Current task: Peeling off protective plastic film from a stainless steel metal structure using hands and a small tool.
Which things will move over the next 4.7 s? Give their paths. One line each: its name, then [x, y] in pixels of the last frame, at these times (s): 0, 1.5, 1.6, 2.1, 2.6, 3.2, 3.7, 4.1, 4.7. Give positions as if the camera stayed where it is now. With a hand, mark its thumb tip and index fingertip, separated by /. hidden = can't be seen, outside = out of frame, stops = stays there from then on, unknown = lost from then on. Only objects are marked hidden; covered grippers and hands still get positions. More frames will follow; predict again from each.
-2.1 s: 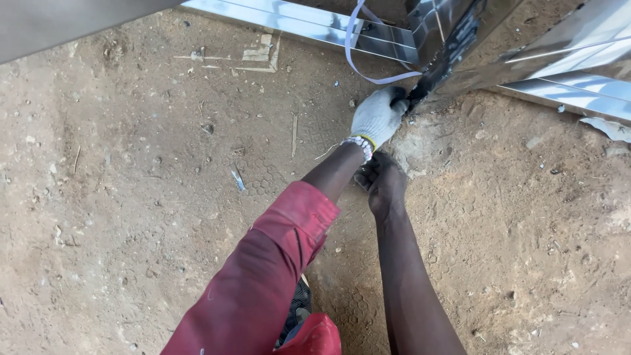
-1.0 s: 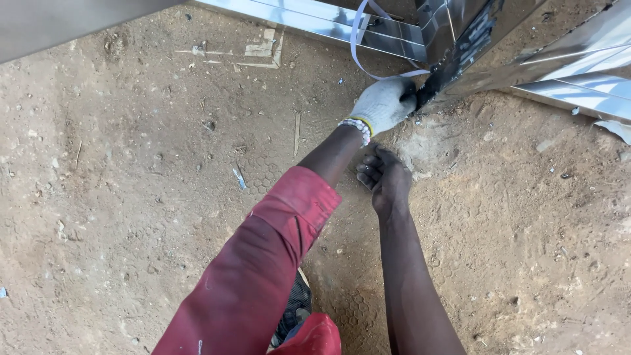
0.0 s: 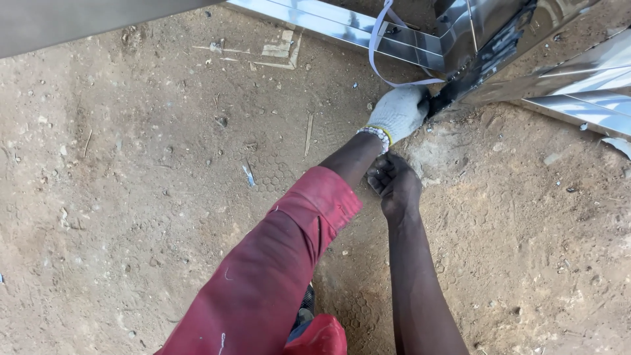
left hand: [426, 102]/[427, 101] [427, 107]/[419, 115] [425, 105]/[418, 115] [428, 104]/[429, 101] [427, 105]/[424, 105] [424, 113]/[423, 123] [431, 112]/[424, 122] [435, 104]/[419, 112] [416, 107]/[413, 101]

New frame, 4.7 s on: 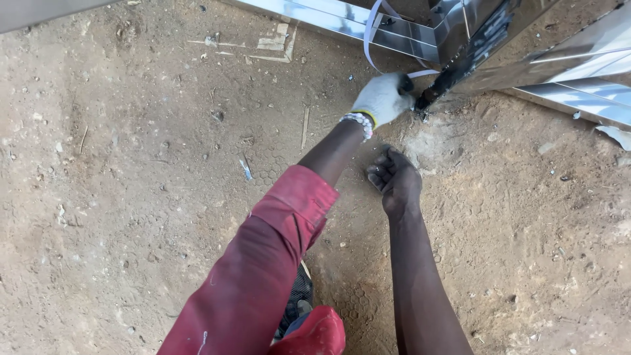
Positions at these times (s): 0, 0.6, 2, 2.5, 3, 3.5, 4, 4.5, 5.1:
left hand: [411, 100]/[408, 94] [421, 104]/[419, 100] [421, 97]/[422, 95] [425, 79]/[433, 77] [384, 60]/[387, 59] [395, 100]/[406, 75] [427, 113]/[416, 113] [397, 118]/[396, 108] [396, 114]/[400, 106]
right hand: [392, 152]/[385, 150] [393, 152]/[387, 153] [392, 154]/[385, 153] [390, 155]/[384, 152] [387, 155]/[379, 153] [390, 153]/[383, 154] [395, 160]/[389, 156] [392, 157]/[386, 156] [424, 126]/[423, 126]

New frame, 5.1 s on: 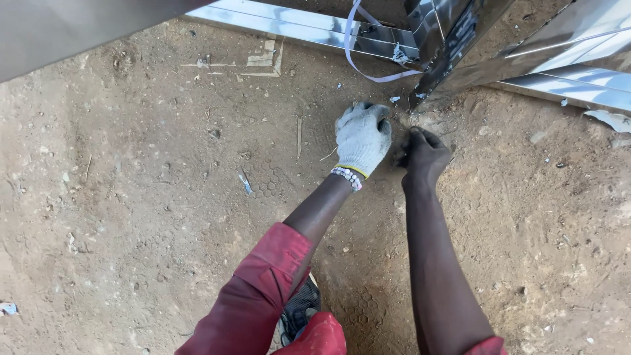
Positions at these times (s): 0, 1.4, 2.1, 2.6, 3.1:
left hand: [385, 121]/[388, 113] [402, 97]/[403, 79] [411, 115]/[430, 95] [412, 65]/[420, 54] [414, 28]/[429, 47]
right hand: [414, 130]/[413, 130] [415, 96]/[408, 92] [491, 51]/[489, 56] [579, 12]/[582, 7] outside

